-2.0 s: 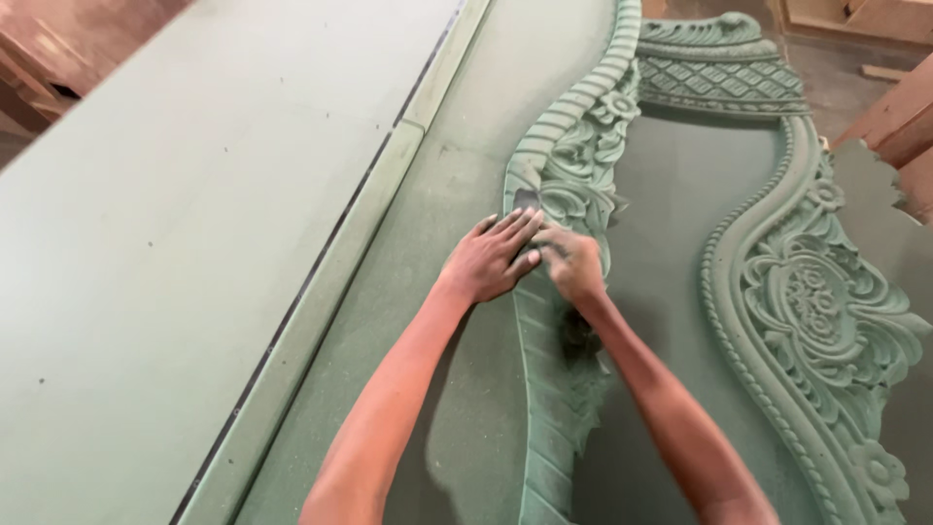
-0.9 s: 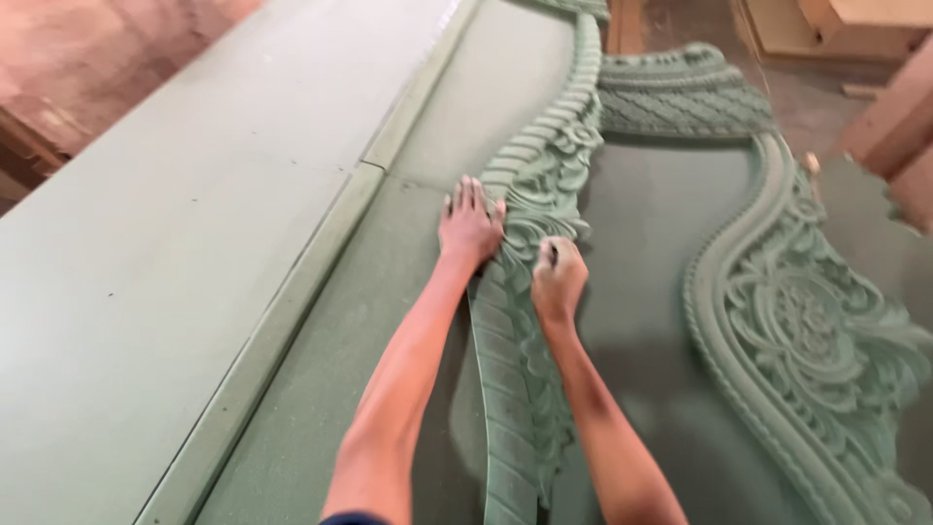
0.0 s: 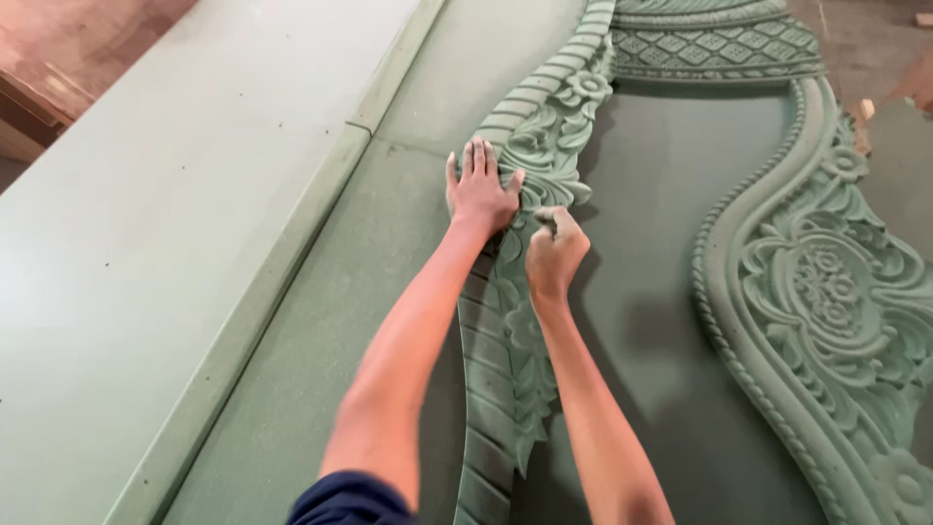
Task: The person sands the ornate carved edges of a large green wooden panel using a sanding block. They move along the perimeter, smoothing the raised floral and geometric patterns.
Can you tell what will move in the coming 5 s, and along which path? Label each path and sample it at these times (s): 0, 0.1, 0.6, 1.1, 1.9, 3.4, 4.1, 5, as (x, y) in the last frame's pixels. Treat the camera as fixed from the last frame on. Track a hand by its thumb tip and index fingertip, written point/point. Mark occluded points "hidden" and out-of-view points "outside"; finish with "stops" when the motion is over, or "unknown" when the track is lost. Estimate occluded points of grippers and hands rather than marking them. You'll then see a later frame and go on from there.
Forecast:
left hand: (522, 173)/(485, 140) (528, 177)/(494, 144) (487, 164)/(460, 138) (486, 276)/(462, 232) (498, 442)/(474, 388) outside outside outside
right hand: (560, 239)/(550, 221) (561, 238)/(551, 219) (520, 286)/(521, 252) (516, 282)/(516, 253) (514, 313)/(514, 284) outside outside outside

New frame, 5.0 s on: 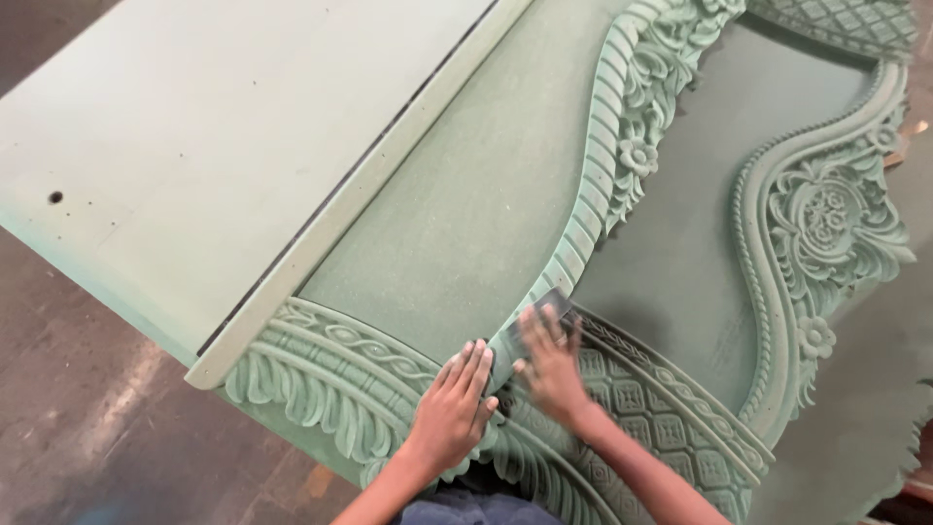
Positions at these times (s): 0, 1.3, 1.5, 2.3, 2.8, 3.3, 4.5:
dark gray sandpaper piece: (545, 314) (572, 218) (570, 253) hidden hidden hidden hidden
left hand: (493, 397)/(485, 348) (511, 371)/(509, 324) (512, 366)/(510, 317) (524, 338)/(532, 293) (526, 331)/(532, 290) (524, 333)/(534, 290) (524, 351)/(534, 299)
right hand: (513, 372)/(511, 328) (524, 232)/(567, 202) (520, 268)/(562, 236) (543, 186)/(576, 155) (538, 186)/(561, 155) (547, 182)/(572, 145) (571, 175)/(590, 143)

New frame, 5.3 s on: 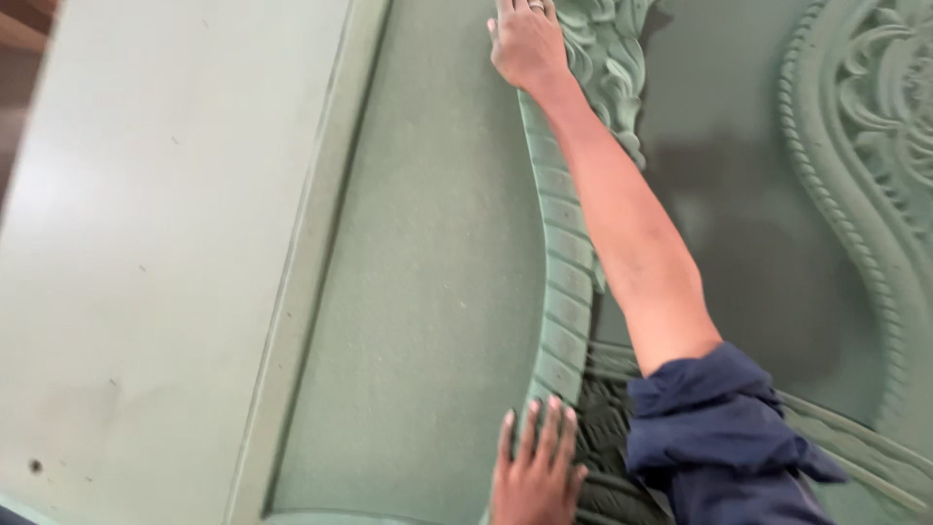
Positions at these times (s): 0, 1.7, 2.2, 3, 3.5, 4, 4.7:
dark gray sandpaper piece: hidden hidden hidden (637, 18) (685, 24) hidden hidden
left hand: (581, 470)/(568, 416) (599, 444)/(592, 431) (599, 436)/(592, 421) (593, 439)/(588, 428) (594, 438)/(588, 429) (598, 429)/(593, 423) (605, 445)/(593, 429)
right hand: (499, 27)/outside outside (585, 0)/outside (590, 10)/outside (626, 36)/(686, 0) outside (538, 83)/(574, 27)

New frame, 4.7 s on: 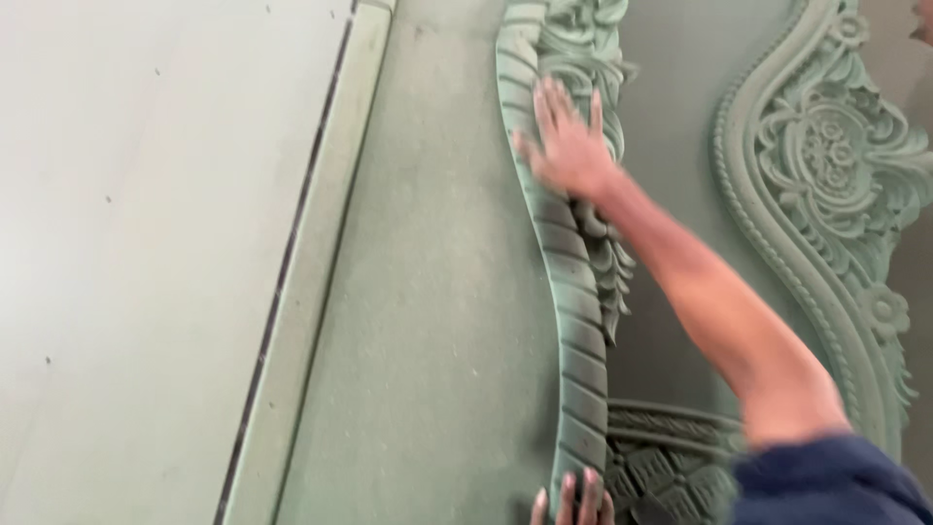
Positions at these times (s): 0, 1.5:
left hand: (610, 494)/(596, 479) outside
right hand: (512, 133)/(540, 80) outside/(583, 508)

